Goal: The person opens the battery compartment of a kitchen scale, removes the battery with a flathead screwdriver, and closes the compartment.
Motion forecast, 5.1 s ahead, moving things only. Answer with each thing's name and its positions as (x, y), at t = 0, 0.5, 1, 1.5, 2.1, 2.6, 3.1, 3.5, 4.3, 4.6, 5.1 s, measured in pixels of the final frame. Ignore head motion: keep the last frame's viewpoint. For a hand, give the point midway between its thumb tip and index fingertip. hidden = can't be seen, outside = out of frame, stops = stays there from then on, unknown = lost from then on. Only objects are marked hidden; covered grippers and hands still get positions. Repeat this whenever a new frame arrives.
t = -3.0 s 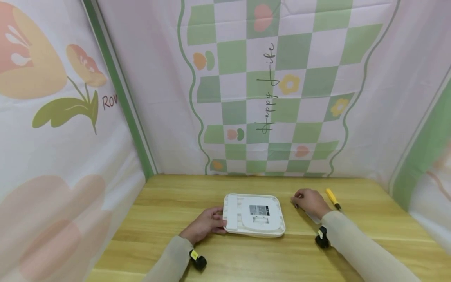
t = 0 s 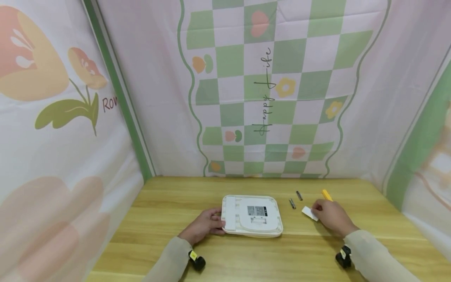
small white battery cover: (310, 214) (309, 212) (303, 208) (299, 208) (291, 211) (284, 214) (278, 218) (273, 220) (264, 222) (261, 222) (258, 222)
right hand: (321, 211) (316, 209) (311, 208) (307, 207) (300, 214) (295, 219) (291, 220) (285, 222) (276, 223) (273, 224) (269, 223)

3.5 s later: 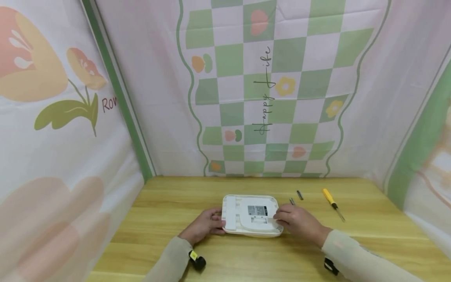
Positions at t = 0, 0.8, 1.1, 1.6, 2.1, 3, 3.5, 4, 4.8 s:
small white battery cover: (273, 219) (264, 222) (261, 222) (258, 222) stops
right hand: (285, 222) (276, 222) (273, 223) (269, 223) (268, 223) (267, 223) (267, 225) (267, 226) (267, 217)

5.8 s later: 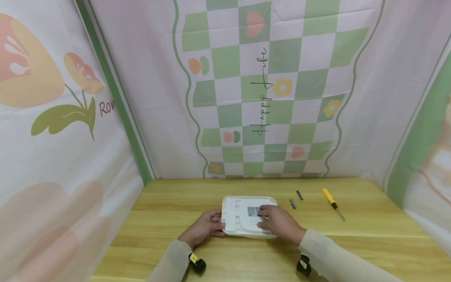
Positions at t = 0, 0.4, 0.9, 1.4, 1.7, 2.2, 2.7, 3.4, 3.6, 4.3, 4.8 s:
left hand: (235, 218) (235, 219) (235, 218) (235, 217) (235, 218) (234, 218) (234, 212) (234, 208) stops
right hand: (266, 219) (267, 220) (266, 218) (274, 208) (282, 202) (288, 203) (284, 214) (285, 207) stops

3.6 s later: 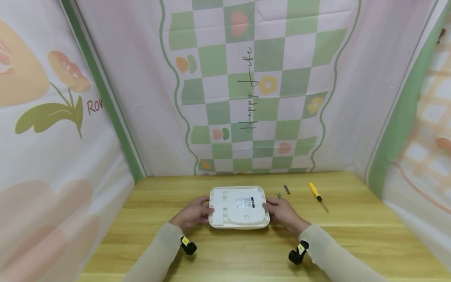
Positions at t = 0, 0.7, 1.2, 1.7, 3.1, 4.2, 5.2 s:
yellow and white kitchen scale: (239, 207) (238, 207) (238, 207) (237, 203) (238, 208) (238, 213) (238, 217)
left hand: (223, 204) (220, 201) (221, 201) (220, 199) (220, 210) (223, 215) (223, 219)
right hand: (272, 201) (275, 202) (275, 201) (274, 199) (272, 206) (272, 211) (268, 215)

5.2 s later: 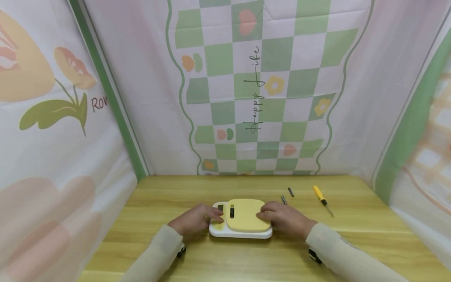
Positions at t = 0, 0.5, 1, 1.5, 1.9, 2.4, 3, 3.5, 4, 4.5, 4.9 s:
left hand: (226, 221) (226, 222) (227, 223) (229, 223) (226, 206) (228, 202) (229, 207) (229, 207) (228, 208) (227, 208) (225, 211)
right hand: (271, 218) (270, 220) (270, 221) (271, 220) (278, 217) (280, 227) (276, 228) (276, 229) (276, 229) (277, 227) (278, 225)

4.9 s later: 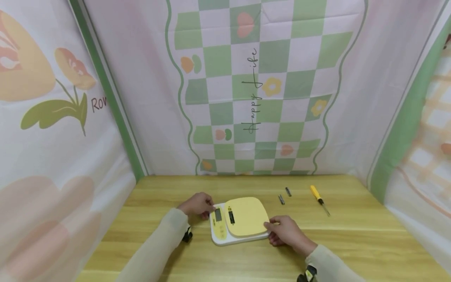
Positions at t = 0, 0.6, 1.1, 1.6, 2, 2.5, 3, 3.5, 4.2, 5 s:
left hand: (224, 210) (221, 214) (220, 217) (219, 220) (219, 223) (219, 226) (221, 227) (221, 224) (224, 231) (229, 239)
right hand: (275, 223) (274, 222) (275, 220) (274, 217) (273, 214) (272, 211) (271, 209) (271, 211) (267, 205) (264, 202)

